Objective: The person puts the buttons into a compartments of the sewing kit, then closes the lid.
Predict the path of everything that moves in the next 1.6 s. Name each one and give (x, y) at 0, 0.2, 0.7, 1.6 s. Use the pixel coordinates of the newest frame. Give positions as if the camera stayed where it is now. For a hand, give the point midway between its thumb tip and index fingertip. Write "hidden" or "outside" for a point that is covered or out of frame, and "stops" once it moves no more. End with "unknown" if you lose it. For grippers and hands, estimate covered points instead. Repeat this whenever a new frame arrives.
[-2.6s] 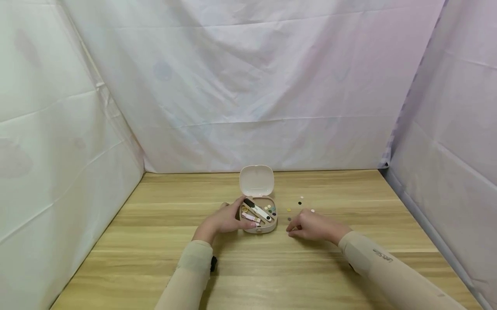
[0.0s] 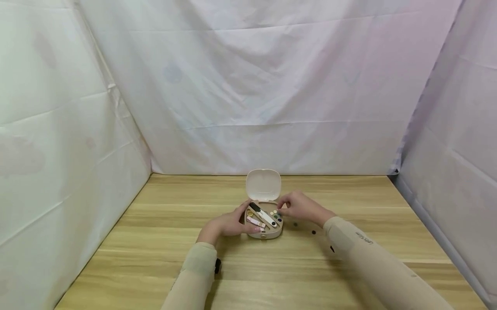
right hand: (279, 214) (279, 213) (291, 205) (319, 205)

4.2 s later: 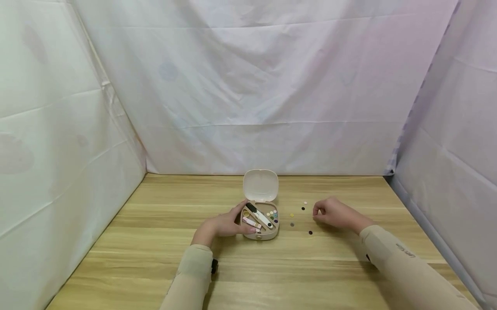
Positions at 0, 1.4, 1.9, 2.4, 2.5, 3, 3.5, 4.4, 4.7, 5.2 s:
white button: (315, 217) (314, 217) (307, 211) (289, 203) (283, 204) (268, 205) (267, 205) hidden hidden (264, 210)
right hand: (316, 219) (315, 220) (310, 213) (291, 205) (285, 205) (270, 209) (268, 209) stops

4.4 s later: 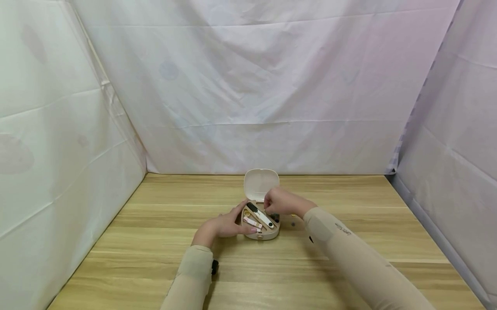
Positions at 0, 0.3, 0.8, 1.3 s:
right hand: (268, 214) (268, 213) (268, 212) (281, 199)

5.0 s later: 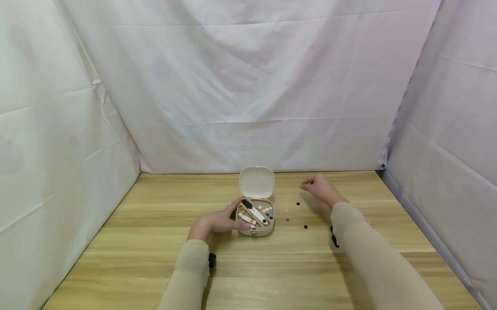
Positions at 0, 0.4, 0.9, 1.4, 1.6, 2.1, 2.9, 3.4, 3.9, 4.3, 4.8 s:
ivory button: (301, 187) (282, 181) (266, 193) (263, 203) stops
right hand: (302, 187) (283, 180) (266, 194) (263, 207) (264, 208) (263, 208) (263, 209) (264, 205) (277, 194) (287, 197) (298, 211)

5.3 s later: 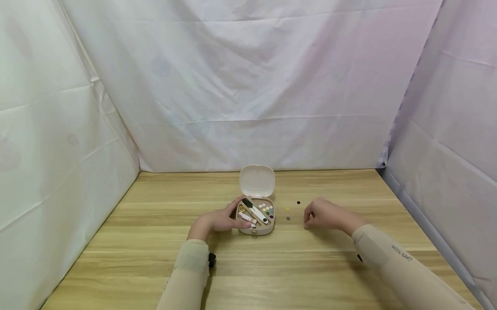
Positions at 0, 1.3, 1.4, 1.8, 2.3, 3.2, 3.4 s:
dark maroon button: (306, 226) (301, 219) (301, 219) (301, 220) (298, 218) (269, 196) (268, 197)
right hand: (306, 229) (304, 224) (303, 223) (302, 225) (300, 222) (268, 202) (269, 203)

